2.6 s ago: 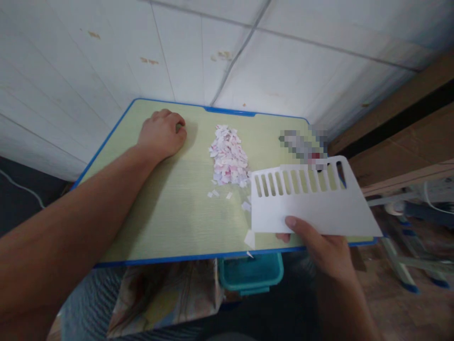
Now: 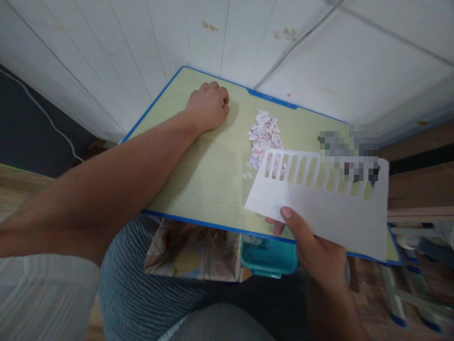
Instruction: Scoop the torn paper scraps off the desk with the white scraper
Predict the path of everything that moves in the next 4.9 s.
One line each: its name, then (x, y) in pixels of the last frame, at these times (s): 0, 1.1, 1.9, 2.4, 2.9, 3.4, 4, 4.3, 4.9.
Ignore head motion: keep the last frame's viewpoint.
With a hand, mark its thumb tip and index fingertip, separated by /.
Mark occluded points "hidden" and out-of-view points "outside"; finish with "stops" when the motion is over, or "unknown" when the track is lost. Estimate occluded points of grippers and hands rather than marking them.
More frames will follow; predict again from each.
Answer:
white slotted plastic scraper: (321, 197) (313, 190) (298, 190) (294, 188) (285, 188) (285, 186) (282, 189) (276, 192) (292, 228)
left hand: (225, 105)/(230, 104) (225, 105)/(230, 104) (223, 106)/(229, 106) (224, 108)/(229, 107) (224, 107)/(229, 107) (226, 107)/(229, 106) (213, 123)/(213, 118) (210, 126)/(210, 120) (210, 126)/(211, 119)
right hand: (279, 209)/(280, 236) (272, 205)/(271, 233) (261, 205)/(261, 232) (261, 205)/(264, 234) (257, 210)/(262, 235) (258, 205)/(261, 227) (255, 207)/(259, 215) (255, 209)/(256, 219) (265, 240)/(260, 234)

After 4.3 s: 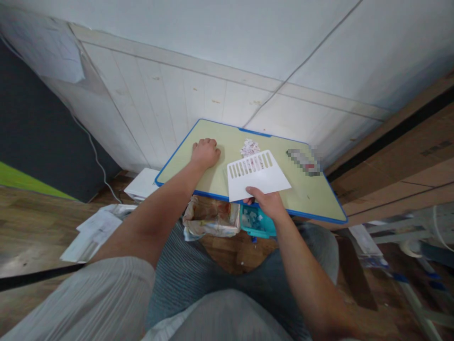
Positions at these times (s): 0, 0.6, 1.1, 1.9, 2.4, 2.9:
white slotted plastic scraper: (255, 176) (270, 200) (261, 210) (301, 169) (302, 172) (300, 169)
left hand: (217, 149)/(217, 147) (217, 150)/(217, 146) (218, 150)/(217, 146) (232, 141)/(235, 139) (228, 141)/(228, 139) (232, 141)/(233, 138)
right hand: (244, 185)/(247, 196) (253, 207)/(252, 210) (247, 212)/(245, 217) (284, 178)/(284, 185) (281, 181)/(278, 194) (282, 174)/(281, 186)

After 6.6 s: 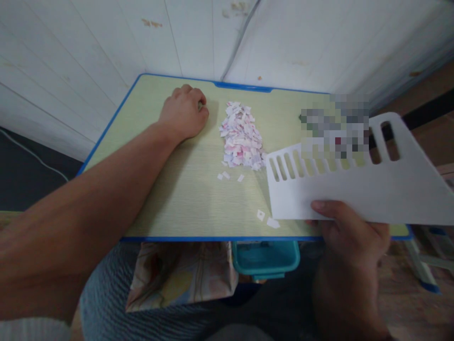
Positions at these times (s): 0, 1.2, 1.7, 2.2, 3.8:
white slotted plastic scraper: (348, 178) (380, 172) hidden hidden hidden
right hand: (307, 201)/(321, 217) (324, 186)/(325, 199) unknown

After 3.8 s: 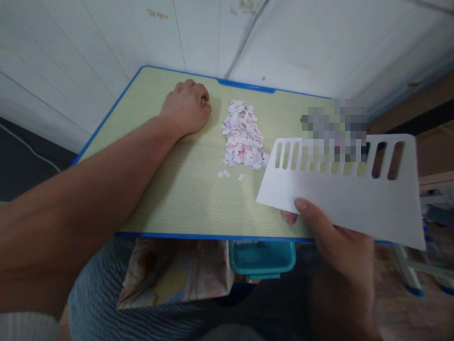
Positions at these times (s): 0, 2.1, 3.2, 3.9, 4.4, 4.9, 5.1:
white slotted plastic scraper: hidden (364, 179) (313, 188) (292, 182) (281, 184) (275, 190) (276, 191)
left hand: (205, 105)/(208, 102) (209, 108)/(209, 102) (181, 127)/(176, 117) stops

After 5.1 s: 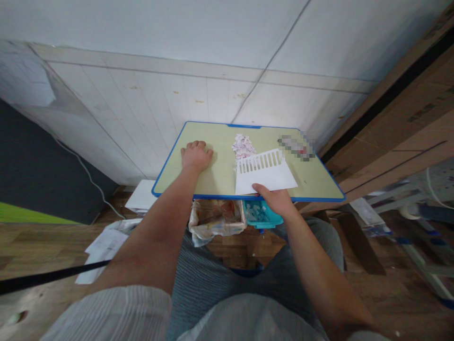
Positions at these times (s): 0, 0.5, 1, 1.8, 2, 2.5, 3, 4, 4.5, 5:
white slotted plastic scraper: (264, 173) (265, 173) (285, 166) (260, 133) (257, 136) (267, 151) (289, 141) (279, 147) (274, 151) (269, 160)
small narrow paper scrap: (243, 169) (243, 169) (243, 169) (243, 169) (243, 169) (243, 169) (243, 169) (243, 169) (248, 180) (253, 193)
left hand: (209, 150)/(206, 146) (209, 150)/(205, 146) (208, 150)/(204, 147) (213, 137)/(212, 135) (213, 137)/(212, 135) (212, 137)/(213, 136) (212, 137)/(212, 136) (216, 138)/(219, 134) stops
right hand: (253, 185)/(254, 175) (254, 184)/(257, 180) (274, 170)/(273, 172) (248, 140)/(248, 153) (245, 144)/(245, 157) (255, 156)/(252, 161) (265, 154)/(264, 162) unknown

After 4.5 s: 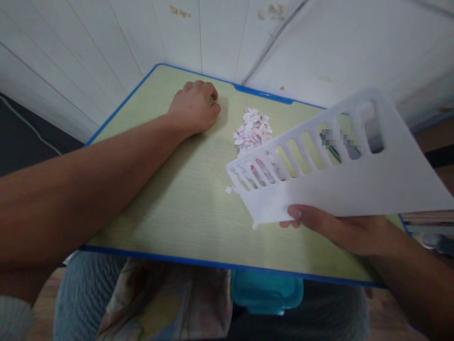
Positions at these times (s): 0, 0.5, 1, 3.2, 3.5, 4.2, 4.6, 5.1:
white slotted plastic scraper: (330, 172) (314, 192) (327, 168) (316, 178) (319, 177) (327, 174) (312, 202) (326, 152)
small narrow paper scrap: (255, 224) (263, 266) (265, 274) hidden hidden hidden hidden hidden
small narrow paper scrap: hidden hidden hidden (247, 223) (249, 221) (251, 227) (267, 270) hidden
left hand: (212, 103)/(213, 101) (213, 103)/(214, 99) (212, 104)/(215, 101) (220, 108)/(225, 102) (225, 112)/(229, 100) (221, 109)/(225, 104) (227, 116)/(233, 99) (215, 107)/(222, 102)
right hand: (286, 214)/(282, 221) (283, 236)/(288, 252) (285, 215)/(295, 241) (272, 222)/(258, 211) unknown

